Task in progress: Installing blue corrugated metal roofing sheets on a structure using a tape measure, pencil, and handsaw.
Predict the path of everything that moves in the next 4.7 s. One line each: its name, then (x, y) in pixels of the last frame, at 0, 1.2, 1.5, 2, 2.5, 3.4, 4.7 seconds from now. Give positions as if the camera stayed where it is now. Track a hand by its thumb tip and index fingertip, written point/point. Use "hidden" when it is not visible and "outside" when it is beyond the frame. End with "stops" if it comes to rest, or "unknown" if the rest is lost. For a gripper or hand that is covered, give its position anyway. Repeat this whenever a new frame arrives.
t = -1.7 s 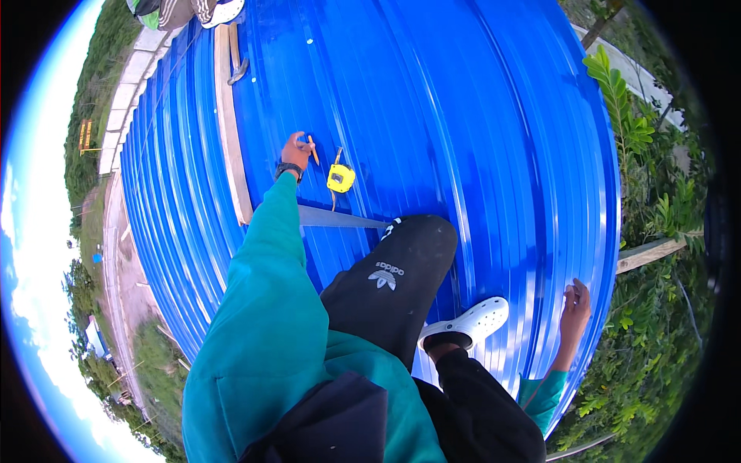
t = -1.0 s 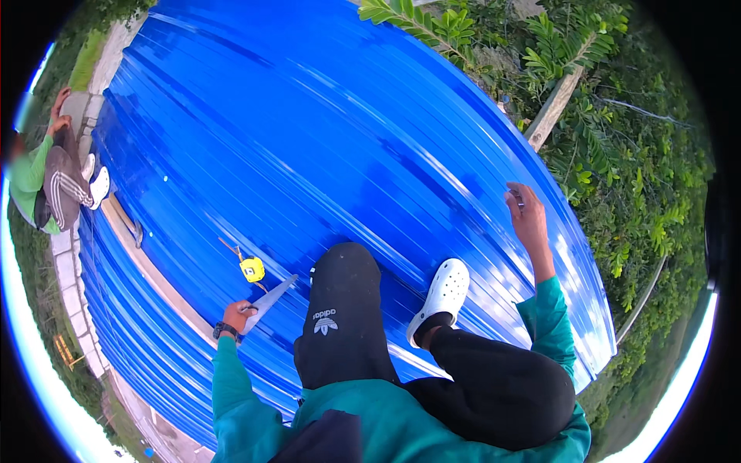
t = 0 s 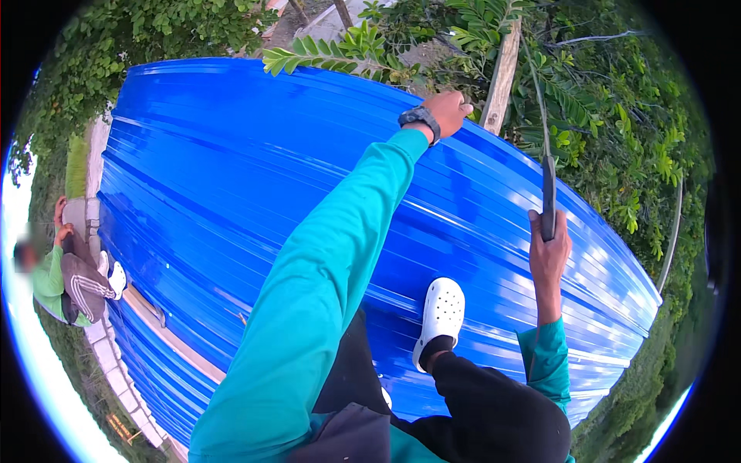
handsaw with dark handle: (545, 145) (607, 142) (676, 232) (678, 259) (676, 254) (456, 129) (540, 172)
blue corrugated metal roofing sheet: (370, 174) (353, 158) (351, 175) (337, 192) (344, 156) (418, 176) (392, 249)
left hand: (469, 110)/(460, 107) (447, 116)/(450, 104) (442, 145)/(446, 137) (441, 164)/(447, 156) (440, 121)/(441, 113) (433, 114)/(428, 98) (411, 282)/(386, 267)
right hand: (530, 213)/(542, 223) (591, 230)/(588, 235) (658, 269)/(644, 277) (669, 305)/(658, 288) (661, 293)/(645, 290) (441, 214)/(460, 209) (580, 222)/(593, 224)

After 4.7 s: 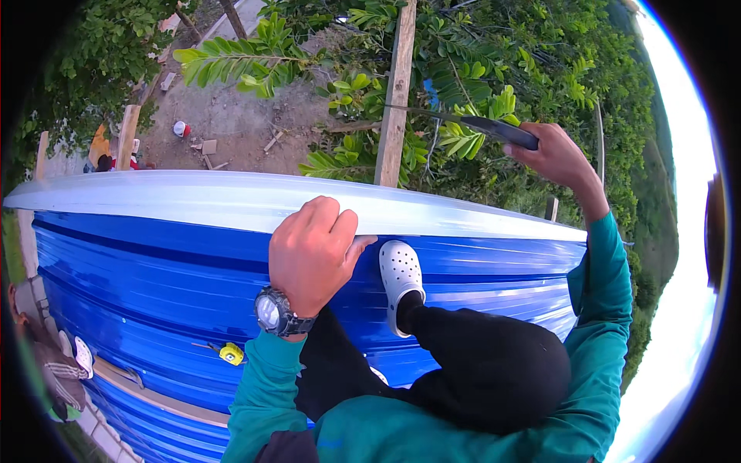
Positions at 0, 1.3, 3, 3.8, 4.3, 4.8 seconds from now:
handsaw with dark handle: (457, 118) (451, 130) (416, 110) (440, 119) (438, 122) (422, 123)
blue corrugated metal roofing sheet: (336, 226) (241, 244) (273, 243) (326, 226) (340, 216) (261, 217)
left hand: (368, 244)/(341, 235) (361, 277)/(344, 276) (350, 279)/(333, 279) (361, 251)/(335, 244) (373, 200)/(346, 188) (388, 167)/(368, 158)
right hand: (508, 149)/(520, 150) (499, 155)/(509, 153) (466, 125)/(461, 106) (489, 133)/(482, 113) (486, 141)/(480, 123) (461, 132)/(468, 120)

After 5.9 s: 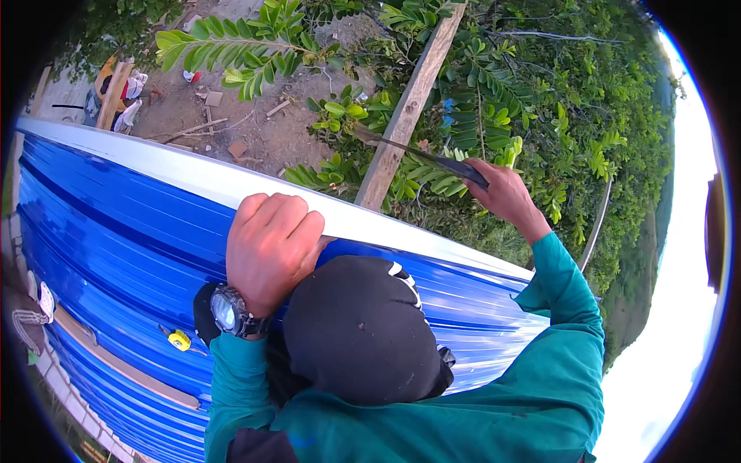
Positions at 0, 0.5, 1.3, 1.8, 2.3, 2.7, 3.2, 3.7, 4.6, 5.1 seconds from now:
handsaw with dark handle: (426, 156) (438, 162) (451, 182) (416, 164) (438, 156) (528, 136) (515, 172) (688, 320) (447, 177) (443, 171)
blue corrugated metal roofing sheet: (278, 220) (298, 220) (328, 216) (328, 220) (328, 218) (339, 218) (339, 233) (341, 246) (318, 229) (334, 224)
left hand: (326, 238)/(305, 233) (310, 245)/(303, 237) (312, 232)/(302, 221) (315, 231)/(306, 217) (319, 223)/(307, 216) (317, 229)/(302, 220) (330, 210)/(314, 201) (323, 227)/(309, 220) (320, 235)/(307, 230) (319, 228)/(304, 221)
right hand: (468, 184)/(466, 167) (477, 188)/(473, 169) (473, 199)/(471, 180) (441, 182)/(438, 164) (486, 189)/(481, 172) (596, 209)/(594, 187) (587, 206)/(584, 193) (671, 353)/(677, 351) (489, 213)/(489, 193) (475, 200)/(477, 180)

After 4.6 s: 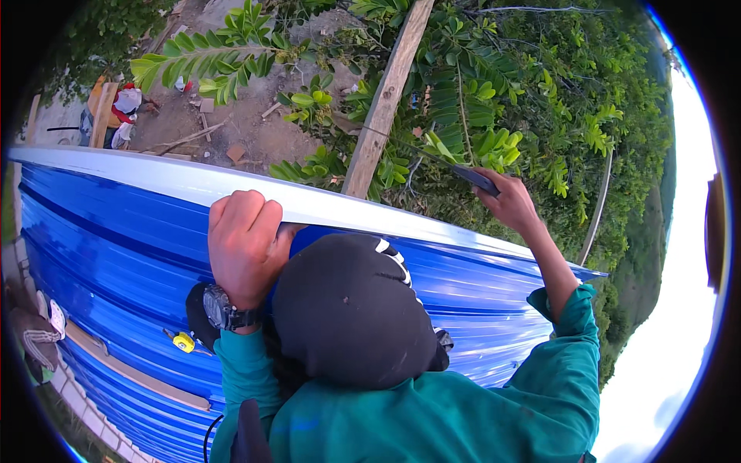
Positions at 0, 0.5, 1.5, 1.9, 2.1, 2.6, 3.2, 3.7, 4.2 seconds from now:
handsaw with dark handle: (431, 159) (429, 152) (417, 149) (402, 143) (396, 141) (437, 164) (366, 128) (448, 169) (369, 129)
blue corrugated metal roofing sheet: (289, 220) (305, 214) (315, 222) (315, 222) (317, 223) (323, 223) (317, 223) (309, 223) (258, 233)
left hand: (294, 226)/(277, 222) (291, 219)/(273, 213) (283, 225)/(267, 217) (281, 226)/(267, 218) (281, 226)/(266, 218) (280, 224)/(266, 213) (281, 231)/(264, 219) (275, 235)/(260, 227) (283, 244)/(272, 231)
right hand: (478, 192)/(476, 171) (464, 180)/(465, 160) (449, 171)/(449, 151) (434, 164)/(429, 144) (433, 163)/(427, 143) (478, 187)/(473, 168) (398, 148)/(390, 130) (489, 199)/(481, 174) (394, 146)/(385, 128)

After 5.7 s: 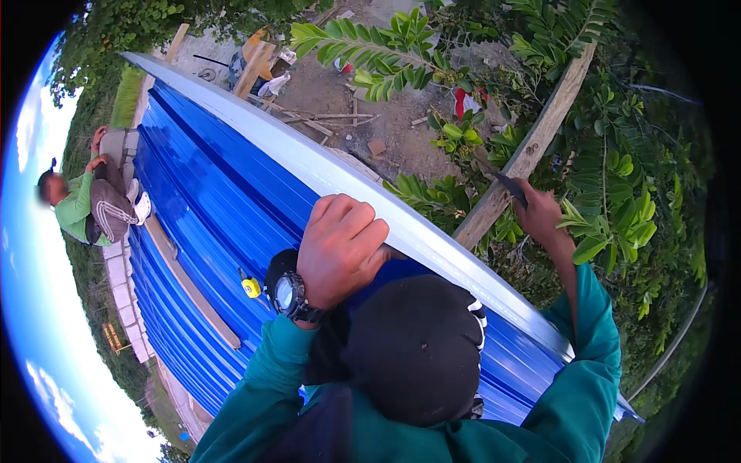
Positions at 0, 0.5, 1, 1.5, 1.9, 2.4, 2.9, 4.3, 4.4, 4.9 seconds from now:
handsaw with dark handle: (498, 176) (491, 171) (560, 244) (534, 212) (504, 181) (519, 194) (532, 206) (521, 198) (538, 216) (528, 204)
blue corrugated metal roofing sheet: (342, 220) (406, 220) (421, 244) (419, 247) (418, 244) (418, 244) (402, 245) (290, 201) (288, 209) (374, 233)
left hand: (385, 253)/(374, 239) (403, 227)/(382, 210) (389, 233)/(370, 219) (379, 236)/(369, 223) (387, 241)/(373, 227) (384, 241)/(371, 229) (387, 246)/(371, 234) (400, 233)/(393, 224) (397, 239)/(390, 231) (383, 243)/(370, 233)
right hand: (517, 201)/(514, 182) (512, 201)/(510, 183) (587, 289)/(588, 261) (562, 253)/(560, 229) (529, 214)/(528, 196) (544, 230)/(544, 214) (558, 244)/(559, 222) (558, 246)/(560, 223) (580, 278)/(583, 254) (562, 253)/(565, 231)

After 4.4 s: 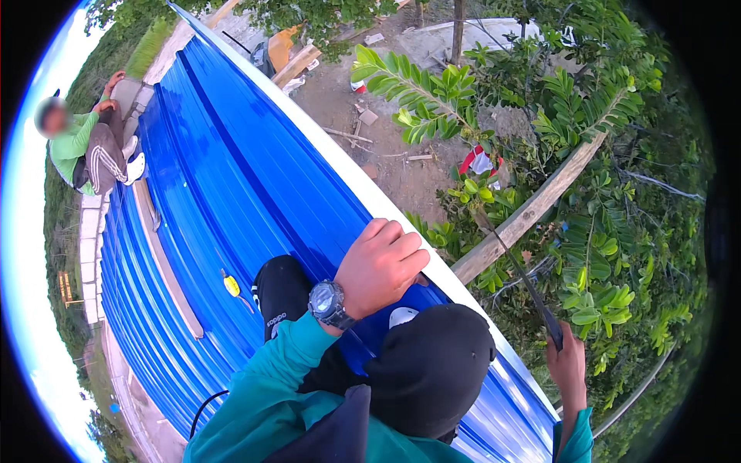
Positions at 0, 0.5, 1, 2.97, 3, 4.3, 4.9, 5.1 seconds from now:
handsaw with dark handle: (523, 278) (517, 266) (507, 253) (506, 240) (503, 236) (512, 259) (518, 271) (526, 273)
blue corrugated metal roofing sheet: (324, 220) (400, 264) (406, 271) (409, 273) (404, 270) (407, 274) stops
left hand: (416, 273)/(416, 265) (403, 273)/(400, 263) (401, 278)/(402, 265) (413, 279)/(414, 268) (412, 281)/(411, 269) (401, 277)/(397, 263) (402, 279)/(402, 268) (409, 281)/(410, 269)
right hand: (548, 336)/(555, 316) (537, 313)/(543, 294) (524, 295)/(528, 279) (522, 277)/(527, 263) (521, 276)/(526, 262) (532, 302)/(537, 289) (543, 322)/(550, 307) (550, 327)/(558, 311)

